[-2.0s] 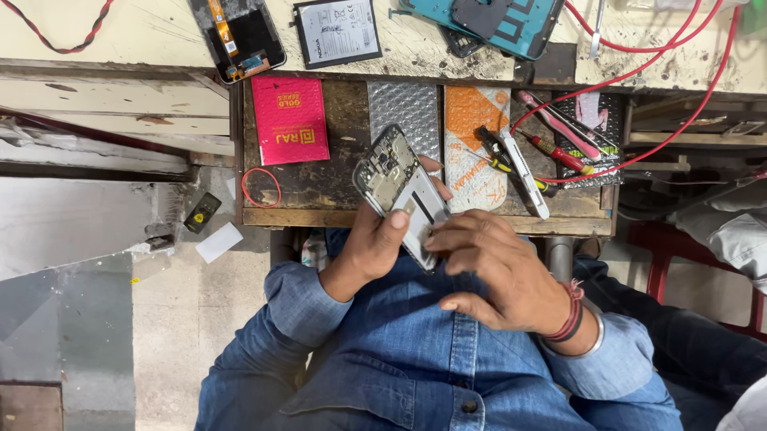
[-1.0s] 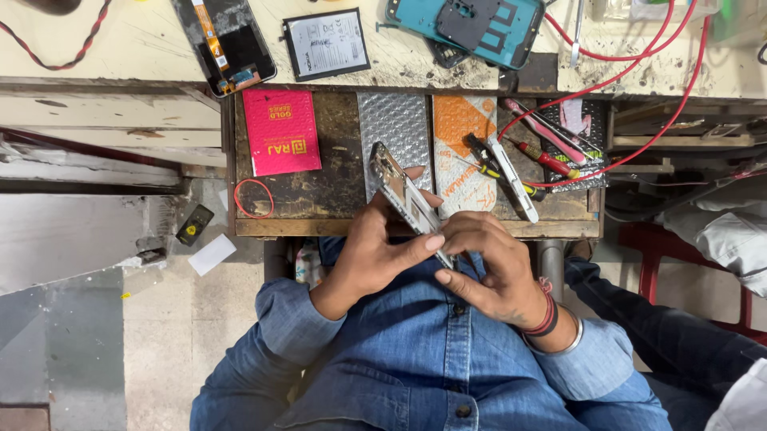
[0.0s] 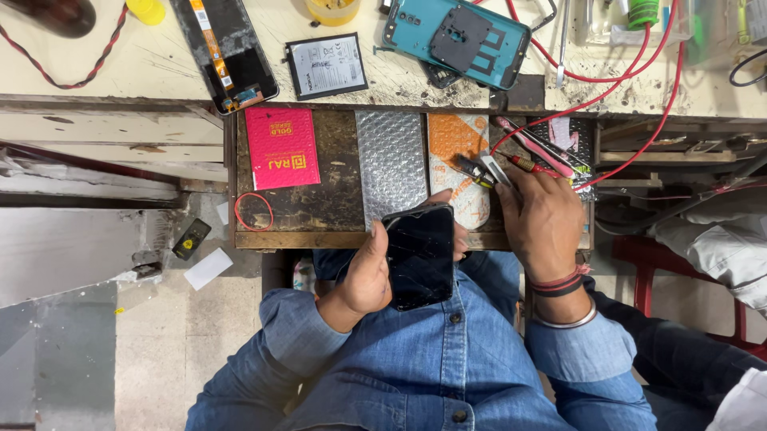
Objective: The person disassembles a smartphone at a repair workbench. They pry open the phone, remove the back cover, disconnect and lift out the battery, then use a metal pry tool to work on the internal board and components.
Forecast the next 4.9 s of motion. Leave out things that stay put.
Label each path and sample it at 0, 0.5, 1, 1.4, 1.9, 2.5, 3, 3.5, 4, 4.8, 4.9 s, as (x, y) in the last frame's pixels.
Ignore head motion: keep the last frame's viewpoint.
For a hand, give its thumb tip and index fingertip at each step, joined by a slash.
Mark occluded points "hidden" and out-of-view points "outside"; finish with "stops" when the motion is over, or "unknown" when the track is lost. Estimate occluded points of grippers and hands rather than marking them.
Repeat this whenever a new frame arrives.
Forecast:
opened smartphone with cracked screen: (419, 256) (428, 265) (428, 267) (412, 286) (398, 279) (405, 272) (401, 268) (422, 271) (451, 276) stops
white-handled metal pry knife: (496, 171) (506, 235) (493, 246) (510, 265) (533, 256) (516, 263) (500, 270) (507, 266) hidden hidden hidden
left hand: (371, 218)/(448, 197) (385, 239)/(460, 214) (390, 248)/(438, 224) (355, 256)/(425, 242) (349, 251)/(414, 231) (351, 236)/(417, 211) (344, 232)/(410, 204) (382, 239)/(444, 220) (445, 239)/(489, 233) (450, 244)/(498, 247) (449, 242)/(497, 251)
right hand: (500, 187)/(511, 172) (507, 239)/(501, 215) (484, 261)/(482, 240) (487, 267)/(486, 248) (505, 255)/(501, 238) (494, 264)/(489, 246) (477, 273)/(474, 257) (501, 271)/(498, 255) (485, 257)/(477, 240) (486, 254)/(483, 240) (484, 252)/(483, 239)

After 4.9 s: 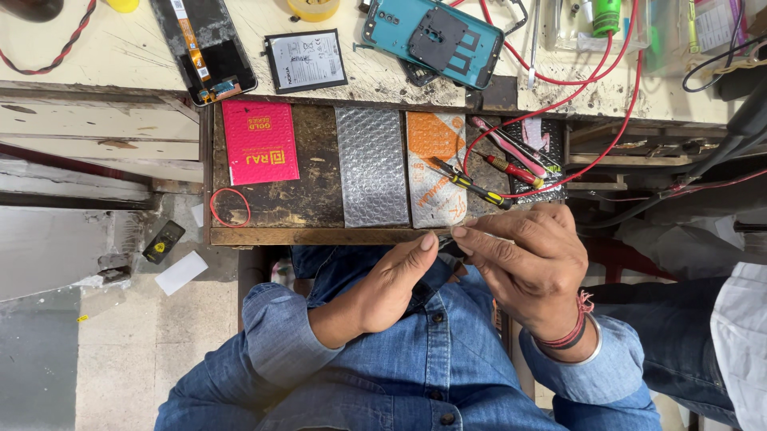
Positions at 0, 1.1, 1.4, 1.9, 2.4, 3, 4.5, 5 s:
left hand: (427, 235)/(474, 245) (427, 236)/(464, 237) (424, 236)/(461, 249) (420, 238)/(460, 261) (424, 239)/(466, 248) (424, 238)/(464, 248) (417, 233)/(461, 251) (417, 235)/(460, 254)

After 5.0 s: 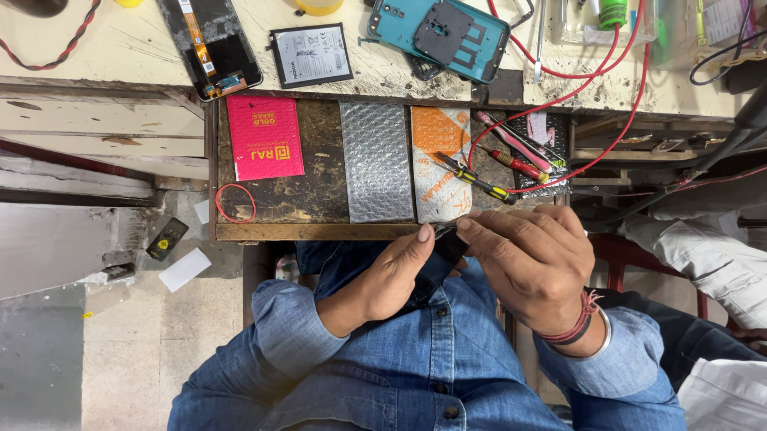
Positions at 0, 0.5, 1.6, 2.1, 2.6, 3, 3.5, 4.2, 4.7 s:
opened smartphone with cracked screen: (439, 259) (436, 261) (440, 258) (428, 257) (399, 228) (430, 229) (439, 247) (433, 256) (425, 259)
white-handled metal pry knife: hidden hidden hidden (463, 206) (480, 267) (531, 242) (536, 259) (523, 220) (489, 231)
left hand: (423, 230)/(465, 249) (427, 230)/(465, 235) (426, 226)/(469, 237) (409, 217)/(462, 220) (356, 205)/(397, 163) (341, 213)/(394, 215) (396, 245)/(436, 228) (403, 239)/(467, 247) (391, 234)/(463, 245)
right hand: (478, 239)/(463, 221) (463, 250)/(458, 223) (484, 228)/(459, 220) (479, 206)/(479, 195) (438, 274)/(435, 257) (481, 239)/(487, 222) (492, 247)/(487, 226) (508, 223)/(501, 183) (490, 234)/(483, 218)

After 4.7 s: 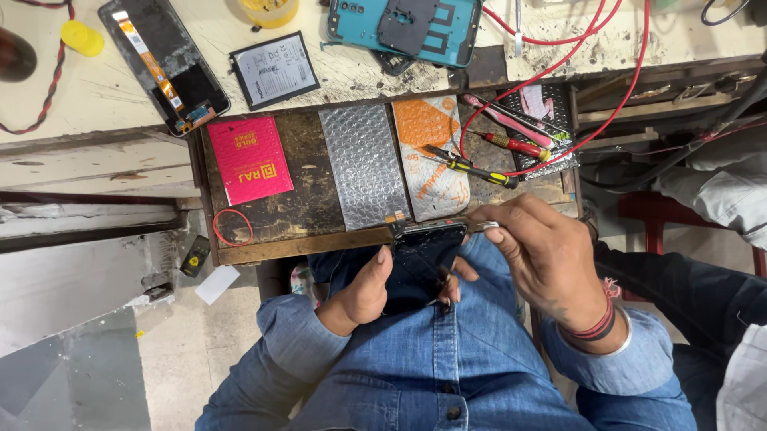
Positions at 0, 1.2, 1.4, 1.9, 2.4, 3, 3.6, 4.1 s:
opened smartphone with cracked screen: (422, 263) (422, 262) (419, 261) (415, 259) (418, 262) (423, 230) (414, 166) (395, 193)
white-handled metal pry knife: (485, 226) hidden hidden hidden (462, 219) (479, 194) (455, 169) hidden
left hand: (381, 244)/(462, 241) (380, 248)/(458, 241) (380, 246)/(452, 243) (376, 246)/(447, 240) (381, 244)/(453, 235) (386, 230)/(459, 207) (419, 193)/(427, 155) (397, 212)/(373, 181)
right hand: (486, 228)/(477, 213) (471, 227)/(473, 211) (473, 223)/(466, 204) (464, 223)/(459, 204) (464, 226)/(464, 215) (479, 205)/(479, 192) (458, 179)/(462, 167) (446, 190)/(453, 176)

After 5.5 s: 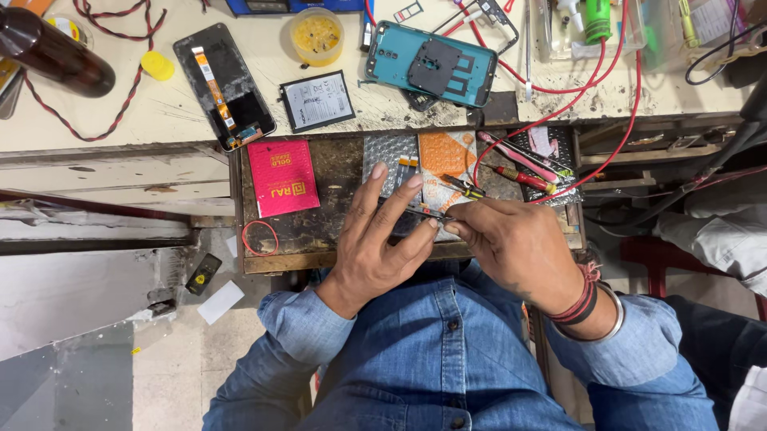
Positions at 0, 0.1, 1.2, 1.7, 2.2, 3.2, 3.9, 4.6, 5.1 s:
opened smartphone with cracked screen: (413, 219) (415, 218) (424, 216) (421, 216) (401, 217) (389, 216) (387, 214) (400, 228) (393, 211)
white-handled metal pry knife: (443, 219) (445, 218) (453, 221) (444, 220) (433, 215) (431, 214) (429, 215) (483, 228) (514, 235)
left hand: (434, 229)/(431, 219) (435, 229)/(432, 219) (438, 210)/(430, 208) (431, 212)/(428, 203) (426, 199)/(409, 205) (415, 207)/(396, 202) (415, 208)/(395, 202) (422, 223)/(417, 208) (395, 266)/(404, 251)
right hand: (456, 229)/(456, 216) (455, 229)/(456, 216) (457, 231)/(457, 207) (452, 237)/(455, 206) (445, 233)/(451, 208) (447, 237)/(449, 207) (445, 239)/(446, 207) (481, 238)/(482, 214) (512, 238)/(514, 224)

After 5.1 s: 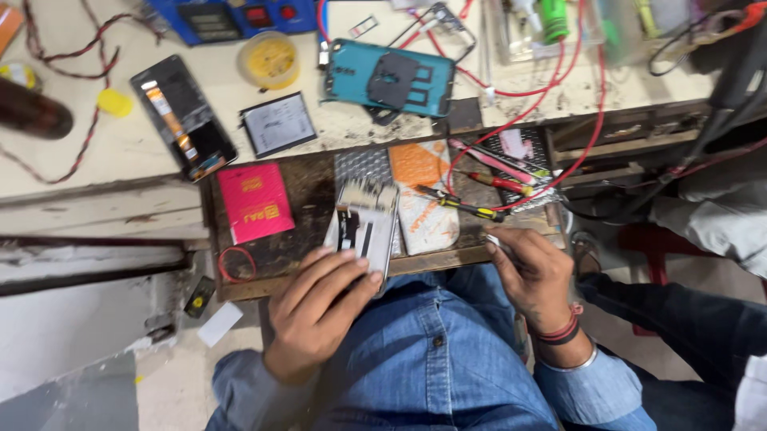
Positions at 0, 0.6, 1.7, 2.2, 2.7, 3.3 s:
opened smartphone with cracked screen: (362, 230) (357, 198) stops
white-handled metal pry knife: (493, 241) hidden (492, 171) stops
left hand: (366, 286)/(373, 271) (366, 239)/(375, 221) unknown
right hand: (491, 244)/(491, 230) (484, 236)/(468, 215) (554, 275)/(552, 256) (524, 287)/(554, 276) (530, 290)/(558, 282) (527, 295)/(554, 290)

